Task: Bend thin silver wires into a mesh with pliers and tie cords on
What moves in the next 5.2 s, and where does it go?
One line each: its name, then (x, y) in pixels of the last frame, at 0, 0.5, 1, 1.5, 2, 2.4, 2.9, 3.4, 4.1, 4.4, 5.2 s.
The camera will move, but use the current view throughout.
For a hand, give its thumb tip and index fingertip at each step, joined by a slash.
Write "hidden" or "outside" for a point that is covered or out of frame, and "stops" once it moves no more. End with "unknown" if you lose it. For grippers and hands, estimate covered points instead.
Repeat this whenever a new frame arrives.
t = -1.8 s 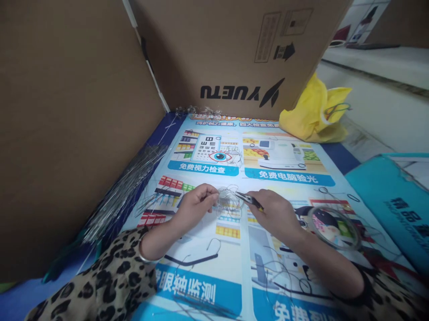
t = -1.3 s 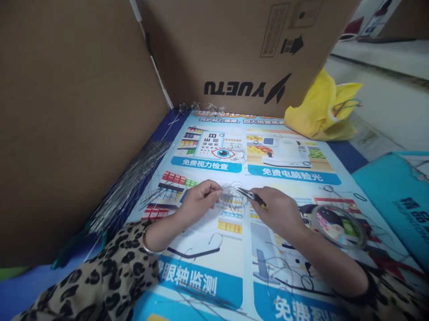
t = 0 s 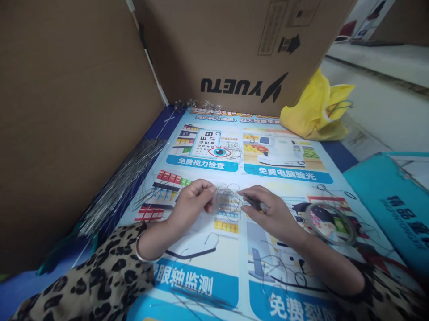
left hand: (215, 188)/(214, 193) (217, 189)/(217, 195) (214, 189)/(215, 194) (217, 198)/(217, 183) (235, 216)/(230, 188) (225, 214)/(228, 192) (221, 212)/(226, 192) (223, 212)/(225, 191) (229, 226)/(226, 189) (229, 224)/(228, 190) (226, 221)/(231, 195)
right hand: (245, 206)/(239, 195) (245, 208)/(244, 202) (249, 219)/(239, 209) (246, 210)/(247, 211) (239, 206)/(239, 206) (238, 212)/(239, 211) (240, 210)/(241, 210) (242, 206)/(243, 207) (242, 208)/(239, 197) (242, 205)/(244, 198) (243, 209)/(249, 214)

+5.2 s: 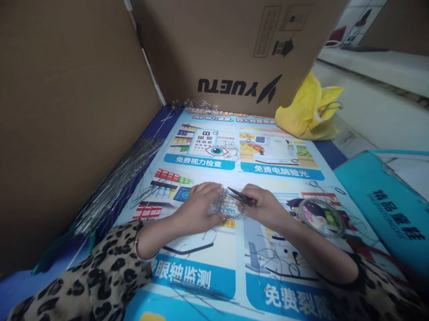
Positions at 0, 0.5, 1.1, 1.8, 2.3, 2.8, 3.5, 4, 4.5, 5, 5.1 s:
yellow-handled needle-nose pliers: (245, 199) (243, 208) (241, 206) (246, 206) (243, 209) (247, 208) (247, 208) (252, 208) (251, 193) (246, 192) (246, 191)
left hand: (223, 217)/(228, 192) (218, 205)/(221, 195) (214, 209)/(221, 198) (211, 210)/(221, 196) (210, 214)/(222, 198) (212, 214)/(221, 195) (206, 219)/(225, 195) (202, 197)/(215, 192) (212, 193)/(210, 199) (217, 199)/(209, 204) (217, 200)/(210, 205)
right hand: (239, 205)/(246, 209) (246, 214)/(247, 215) (244, 214)/(242, 213) (242, 214)/(246, 216) (243, 216)/(243, 219) (244, 215)/(235, 210) (248, 214)/(242, 215) (255, 211)/(244, 212) (247, 196)/(243, 188) (246, 196)/(246, 204) (243, 198)/(243, 204)

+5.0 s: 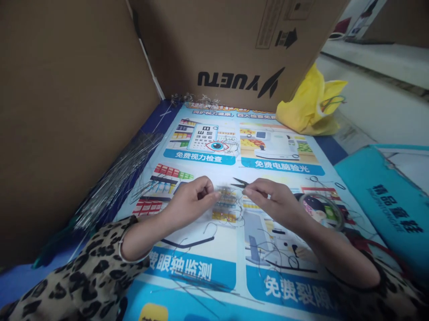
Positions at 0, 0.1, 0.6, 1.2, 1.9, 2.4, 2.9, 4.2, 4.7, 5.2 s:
short thin silver wire pieces: hidden hidden hidden hidden hidden hidden hidden (225, 218) (237, 202) hidden
left hand: (218, 194)/(210, 199) (218, 194)/(211, 199) (220, 194)/(215, 199) (219, 192)/(214, 197) (201, 166)/(198, 174) (194, 179)/(187, 190) (183, 210)/(182, 212) (213, 218)/(213, 217) (234, 200)/(232, 204) (201, 212)/(198, 220)
right hand: (247, 191)/(247, 198) (244, 192)/(244, 199) (236, 186)/(234, 189) (243, 179)/(239, 181) (269, 227)/(271, 228) (226, 244)/(222, 245) (218, 238)/(217, 243) (238, 222)/(233, 226) (245, 205)/(246, 212) (239, 246)/(243, 255)

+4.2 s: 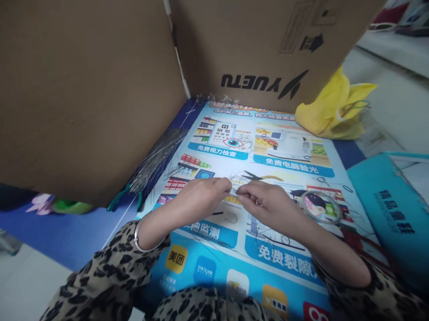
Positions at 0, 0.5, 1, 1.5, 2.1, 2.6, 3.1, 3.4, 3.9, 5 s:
short thin silver wire pieces: (233, 193) (243, 184) hidden hidden hidden (235, 192) (228, 190) hidden hidden (237, 195)
left hand: (225, 192)/(225, 193) (241, 181)/(240, 185) (217, 188)/(214, 193) (215, 199)/(213, 202) (218, 204)/(220, 206) (234, 191)/(231, 200) (224, 188)/(215, 194) (212, 187)/(206, 190) (211, 193)/(210, 198) (237, 192)/(235, 204)
right hand: (242, 196)/(238, 200) (249, 187)/(249, 192) (242, 216)/(244, 223) (238, 223)/(234, 225) (235, 217)/(233, 220) (238, 199)/(240, 202) (248, 193)/(246, 198) (224, 219)/(218, 214) (233, 221)/(231, 224) (242, 199)/(243, 201)

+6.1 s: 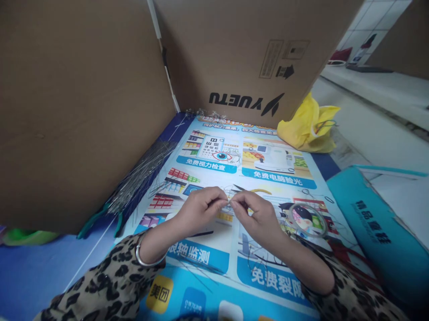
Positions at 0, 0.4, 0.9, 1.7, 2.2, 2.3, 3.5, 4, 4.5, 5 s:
short thin silver wire pieces: (229, 202) (230, 198) (229, 200) (229, 199) (229, 197) (230, 196) (231, 196) (230, 193) (229, 196) (227, 198)
left hand: (226, 202)/(226, 206) (225, 197)/(225, 199) (228, 198)/(227, 203) (223, 200)/(228, 203) (220, 201)/(227, 202) (218, 202)/(225, 204) (226, 201)/(227, 204) (225, 192)/(224, 195) (225, 194)/(230, 190) (225, 195)/(226, 197)
right hand: (234, 202)/(232, 207) (237, 200)/(236, 206) (234, 202)/(230, 203) (235, 205)/(232, 207) (237, 203)/(231, 198) (237, 203)/(232, 198) (237, 201)/(233, 200) (239, 196)/(235, 190) (236, 201)/(231, 200) (235, 210)/(228, 209)

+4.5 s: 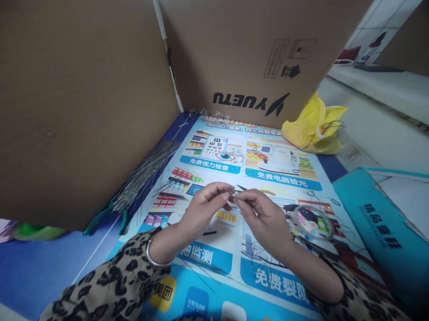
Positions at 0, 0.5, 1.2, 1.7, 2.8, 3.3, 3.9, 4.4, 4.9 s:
yellow-handled needle-nose pliers: (251, 189) (251, 189) (253, 195) (255, 188) (270, 180) stops
short thin silver wire pieces: (233, 196) (231, 198) (221, 189) (223, 193) (254, 181) (253, 179) (252, 185) stops
left hand: (229, 194)/(234, 190) (229, 195)/(230, 197) (219, 187)/(218, 193) (220, 188)/(220, 193) (249, 183)/(250, 187) (245, 180)/(247, 184) (247, 184)/(247, 190) (247, 182)/(247, 187) (253, 178)/(253, 185)
right hand: (240, 202)/(235, 200) (239, 210)/(232, 209) (261, 205)/(253, 195) (264, 194)/(258, 190) (260, 182)/(257, 185) (259, 182)/(256, 183) (257, 184)/(255, 187) stops

